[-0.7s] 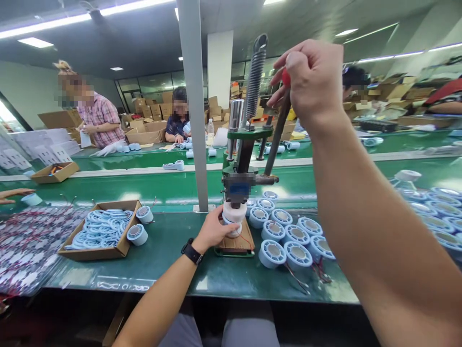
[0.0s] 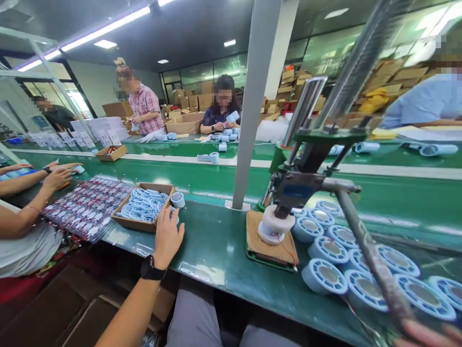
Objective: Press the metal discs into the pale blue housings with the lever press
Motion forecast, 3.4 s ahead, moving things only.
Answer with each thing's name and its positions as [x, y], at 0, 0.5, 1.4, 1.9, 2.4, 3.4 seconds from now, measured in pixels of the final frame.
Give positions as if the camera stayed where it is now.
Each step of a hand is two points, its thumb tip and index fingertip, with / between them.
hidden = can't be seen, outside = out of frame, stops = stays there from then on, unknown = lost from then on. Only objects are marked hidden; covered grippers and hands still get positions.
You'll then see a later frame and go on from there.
press lever with red knob: [390, 104] [396, 98] [389, 114] stops
pale blue housing with metal disc: [170, 216] [237, 231] [237, 231] [238, 230] [235, 270] [230, 266]
pale blue slotted ring cover: hidden hidden hidden hidden [206, 250] [211, 241]
left hand: [184, 225]/[184, 213] [222, 245]/[227, 222] [153, 202]/[151, 199] [147, 188]/[149, 184] [204, 243]/[211, 239] [212, 250]/[209, 226]

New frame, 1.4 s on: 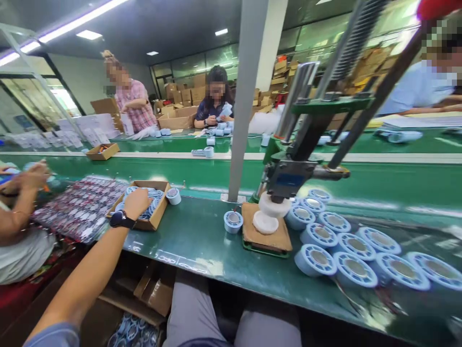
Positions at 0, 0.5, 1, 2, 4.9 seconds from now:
pale blue housing with metal disc: [233, 222] [234, 221] [232, 259] [226, 256] [266, 221]
pale blue slotted ring cover: hidden hidden [203, 241] [207, 233] hidden
left hand: [148, 198]/[146, 196] [141, 184]/[142, 180] [200, 235]/[207, 231] [209, 242]/[204, 219] [153, 199]/[159, 195]

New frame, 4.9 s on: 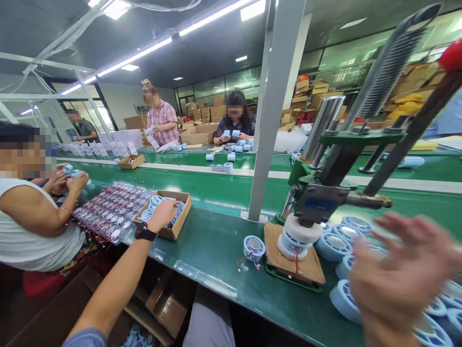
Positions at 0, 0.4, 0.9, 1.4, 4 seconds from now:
pale blue housing with metal disc: [295, 245] [295, 245] [372, 280] outside hidden
pale blue housing with metal disc: [253, 249] [253, 249] [253, 249] [253, 249] [293, 240]
left hand: [177, 207]/[182, 205] [177, 204]/[177, 207] [221, 250]/[225, 244] [224, 266]/[227, 242] [303, 255]/[296, 225]

